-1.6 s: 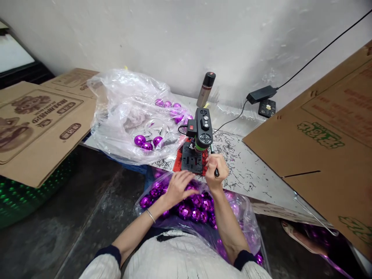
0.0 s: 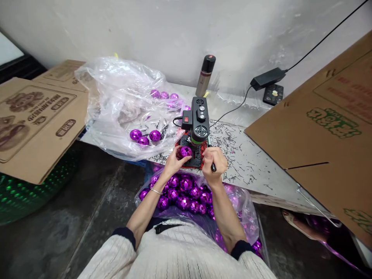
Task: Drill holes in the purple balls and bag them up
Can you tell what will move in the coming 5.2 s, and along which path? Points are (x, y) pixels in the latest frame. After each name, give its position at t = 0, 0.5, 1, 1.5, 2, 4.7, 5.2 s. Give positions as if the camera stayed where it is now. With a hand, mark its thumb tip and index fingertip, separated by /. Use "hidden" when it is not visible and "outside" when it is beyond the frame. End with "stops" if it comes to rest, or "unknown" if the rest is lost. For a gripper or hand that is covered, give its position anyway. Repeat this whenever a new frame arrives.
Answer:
drill press lever with black grip: (213, 164) (212, 164) (210, 164) (209, 164) (204, 166) (210, 169) (209, 164)
right hand: (207, 153)/(203, 161) (207, 154)/(203, 162) (206, 157)/(201, 163) (206, 163)/(201, 165) (203, 162)/(199, 166) (205, 166)/(200, 171) (207, 160)/(201, 165)

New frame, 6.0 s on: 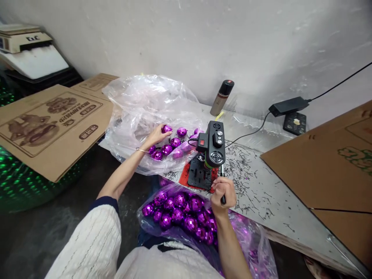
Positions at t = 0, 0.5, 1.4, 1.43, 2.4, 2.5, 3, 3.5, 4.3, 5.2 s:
drill press lever with black grip: (223, 191) (224, 191) (228, 192) (228, 192) (223, 191) (222, 191) (221, 190) (235, 190) (230, 192) (229, 193)
shiny purple ball: (167, 130) (183, 169) (199, 169) (200, 170) (204, 171) (203, 171) (203, 170) (199, 174) (188, 214) hidden
left hand: (171, 134)/(167, 128) (181, 167)/(182, 162) (205, 177)/(198, 164) (206, 177)/(198, 164) (209, 178)/(201, 165) (209, 178)/(201, 165) (209, 178)/(201, 164) (206, 183)/(198, 166) (193, 229)/(192, 207) (187, 135)/(183, 132)
right hand: (219, 184)/(213, 190) (221, 183)/(215, 190) (223, 181)/(217, 188) (223, 181)/(217, 188) (219, 189)/(213, 191) (219, 189)/(213, 191) (219, 188)/(212, 191) (229, 175)/(220, 182) (224, 178)/(217, 184) (223, 181)/(218, 191)

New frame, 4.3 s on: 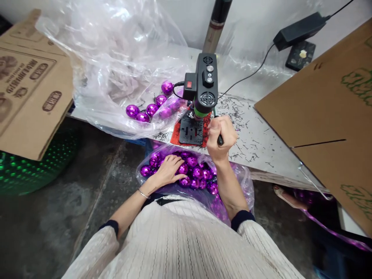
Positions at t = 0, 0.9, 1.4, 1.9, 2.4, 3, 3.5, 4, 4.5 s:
drill press lever with black grip: (219, 136) (218, 138) (217, 138) (217, 137) (217, 139) (217, 137) (212, 139) (212, 140) (224, 133)
shiny purple ball: (167, 88) (169, 89) (154, 102) (184, 127) (191, 128) (193, 127) (194, 128) (194, 128) (191, 129)
left hand: (188, 179)/(186, 162) (173, 92)/(169, 89) (155, 103)/(154, 93) (187, 129)/(182, 120) (194, 134)/(190, 121) (197, 134)/(191, 121) (197, 134)/(191, 121) (197, 134)/(191, 121) (195, 135)/(188, 122)
right hand: (213, 122)/(206, 132) (212, 128)/(207, 138) (212, 126)/(206, 137) (211, 126)/(205, 136) (212, 127)/(205, 137) (210, 129)/(205, 138) (208, 137)/(203, 142) (209, 138)/(203, 142) (217, 120)/(210, 132)

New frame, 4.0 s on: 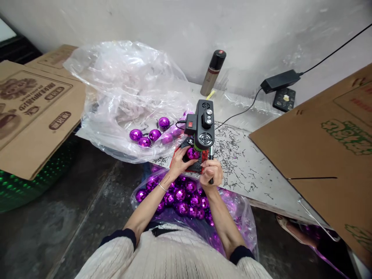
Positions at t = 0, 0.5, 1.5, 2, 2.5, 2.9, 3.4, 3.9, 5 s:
drill press lever with black grip: (211, 172) (223, 170) (216, 172) (216, 172) (216, 172) (218, 173) (217, 173) (212, 173) (222, 171)
shiny purple ball: (164, 123) (164, 123) (163, 123) (156, 114) (173, 157) (188, 154) (194, 153) (194, 153) (192, 163)
left hand: (196, 160)/(191, 147) (194, 162)/(188, 148) (165, 122)/(162, 118) (158, 115)/(156, 109) (171, 153)/(177, 155) (192, 158)/(186, 148) (197, 159)/(191, 146) (197, 160)/(191, 147) (198, 176)/(192, 158)
right hand: (208, 171)/(202, 173) (217, 158)/(209, 167) (210, 162)/(206, 170) (209, 163)/(205, 170) (210, 161)/(205, 169) (210, 161)/(207, 170) (210, 161)/(207, 170) (208, 168)/(203, 172) (216, 159)/(210, 169)

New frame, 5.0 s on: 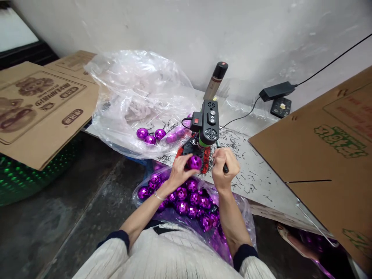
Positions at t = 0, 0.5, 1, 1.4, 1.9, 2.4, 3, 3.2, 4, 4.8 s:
drill press lever with black grip: (224, 165) (219, 168) (217, 169) (218, 168) (219, 167) (219, 167) (215, 168) (214, 168) (212, 169) (218, 168)
shiny purple ball: (180, 133) (180, 133) (180, 126) (177, 144) (192, 153) (196, 153) (197, 153) (197, 154) (196, 153) hidden
left hand: (200, 174)/(195, 157) (172, 125)/(175, 122) (182, 125)/(180, 120) (169, 136)/(178, 135) (196, 159)/(189, 147) (200, 160)/(195, 146) (200, 161)/(195, 147) (200, 161)/(194, 147) (200, 160)/(195, 147) (169, 134)/(173, 129)
right hand: (219, 154)/(213, 164) (214, 158)/(210, 167) (213, 159)/(209, 167) (213, 159)/(208, 167) (214, 157)/(210, 165) (213, 159)/(208, 166) (210, 165)/(206, 169) (211, 166)/(206, 169) (211, 165)/(206, 169) (215, 158)/(209, 167)

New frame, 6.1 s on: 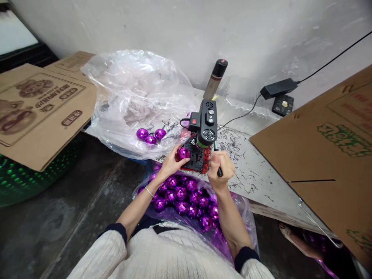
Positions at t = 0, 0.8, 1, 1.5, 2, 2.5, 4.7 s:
shiny purple ball: (184, 153) (192, 153) (191, 150) (196, 154) (196, 154) (195, 155) hidden
left hand: (189, 159)/(183, 145) (197, 160)/(192, 147) (194, 158)/(190, 145) (198, 161)/(195, 146) stops
right hand: (214, 157)/(209, 166) (219, 151)/(213, 162) (218, 151)/(213, 163) (216, 155)/(210, 164) (209, 164)/(205, 168) (209, 166)/(205, 170) (212, 159)/(208, 167)

